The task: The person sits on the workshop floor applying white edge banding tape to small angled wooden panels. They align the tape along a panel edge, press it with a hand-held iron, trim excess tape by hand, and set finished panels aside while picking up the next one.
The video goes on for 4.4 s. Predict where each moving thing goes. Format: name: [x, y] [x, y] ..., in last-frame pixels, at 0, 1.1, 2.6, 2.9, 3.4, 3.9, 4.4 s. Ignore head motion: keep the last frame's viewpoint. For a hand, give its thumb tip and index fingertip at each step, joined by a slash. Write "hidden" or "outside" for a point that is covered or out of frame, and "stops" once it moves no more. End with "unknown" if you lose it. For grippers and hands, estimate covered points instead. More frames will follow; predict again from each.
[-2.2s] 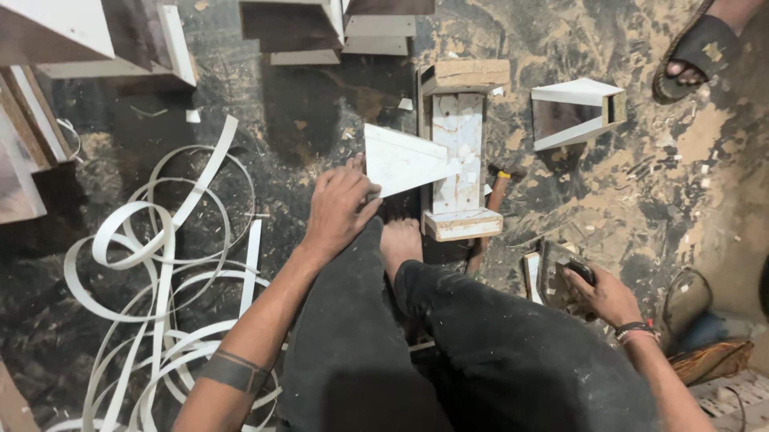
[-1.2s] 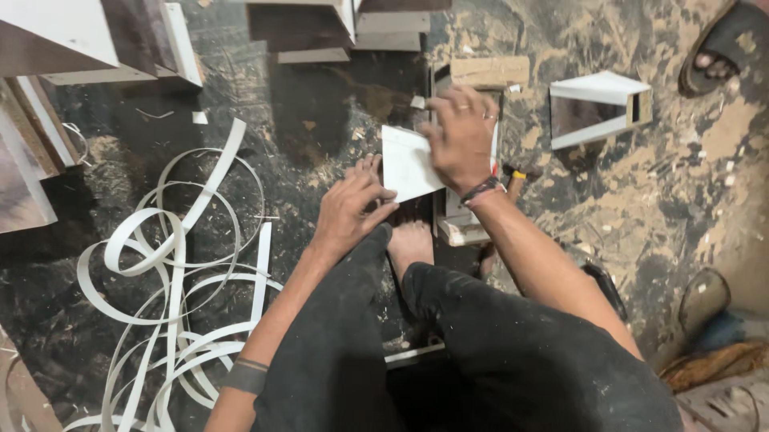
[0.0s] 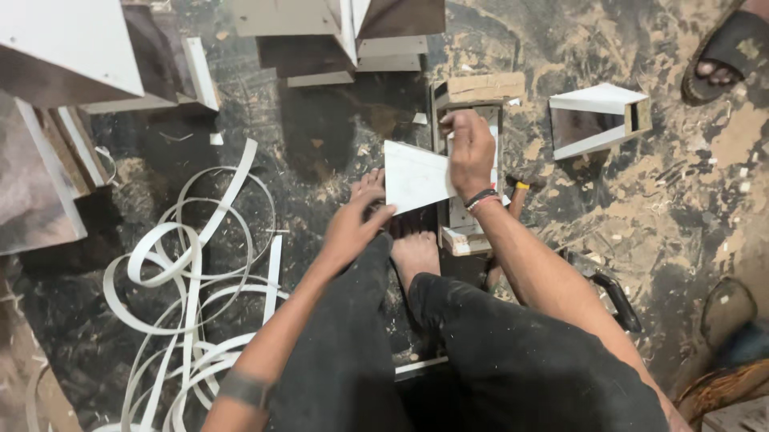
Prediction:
left hand: [386, 211]/[381, 199] [398, 202]/[392, 189] [391, 205]/[386, 187] [390, 228]/[390, 200] [392, 180]/[387, 170] [363, 177]/[361, 162] [259, 170]/[248, 159]
right hand: [460, 115]/[447, 123] [462, 179]/[477, 183] [441, 137]/[454, 108] [476, 177]/[472, 146] [465, 170]/[471, 154] [450, 174]/[462, 159] [449, 176]/[460, 160]

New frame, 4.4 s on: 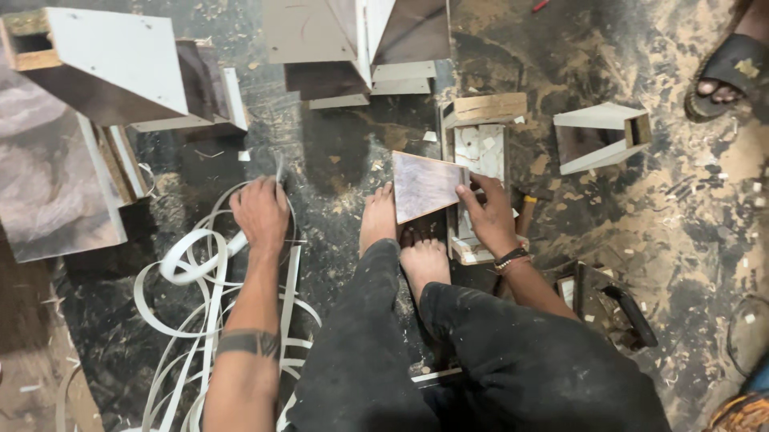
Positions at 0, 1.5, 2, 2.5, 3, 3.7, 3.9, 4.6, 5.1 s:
trapezoid wooden panel, white and marbled faces: [425, 185] [431, 196] [427, 193] [438, 193] [442, 193] [444, 191] [445, 191] [429, 194] [415, 198]
hand-held clothes iron: [610, 307] [610, 307] [610, 307] [610, 307] [610, 307] [603, 292] [563, 238] [486, 191] [445, 182]
long tangled white edge banding tape: [216, 286] [224, 293] [257, 276] [253, 271] [252, 271] [246, 287] stops
left hand: [282, 185]/[273, 175] [417, 187]/[420, 159] [401, 167]/[407, 152] [430, 177]/[435, 158] [430, 172]/[440, 162] [434, 168]/[441, 161] [434, 169]/[442, 160] [419, 168]/[425, 156] [392, 162]/[390, 148]
right hand: [460, 189]/[470, 176] [470, 180]/[475, 178] [472, 172]/[470, 163] [468, 174]/[468, 165] [492, 188]/[500, 168] [618, 269]/[621, 281] [580, 224]/[584, 225] [486, 179]/[511, 181] [439, 170]/[468, 169]

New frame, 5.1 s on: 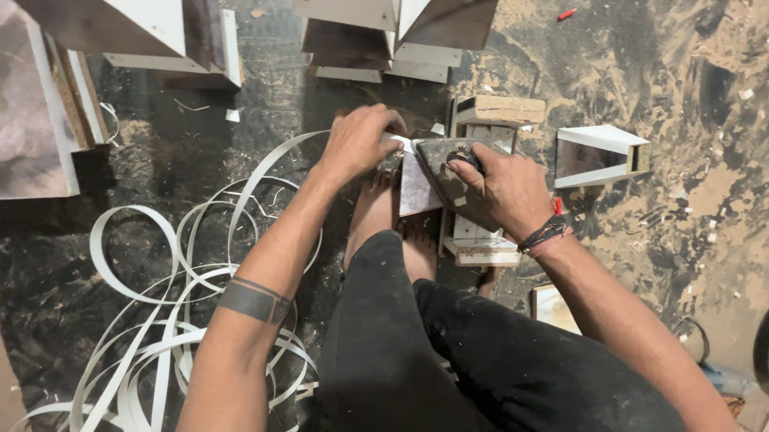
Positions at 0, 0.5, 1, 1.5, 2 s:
hand-held clothes iron: [463, 180] [440, 188] [431, 190] stops
long tangled white edge banding tape: [228, 262] [212, 278] [208, 285] [206, 289] [208, 306]
left hand: [400, 148]/[398, 133] [398, 141]/[393, 131] [401, 141]/[398, 133] [411, 134]/[407, 131] [369, 166]/[366, 149]
right hand: [453, 165]/[480, 169] [438, 148]/[460, 159] stops

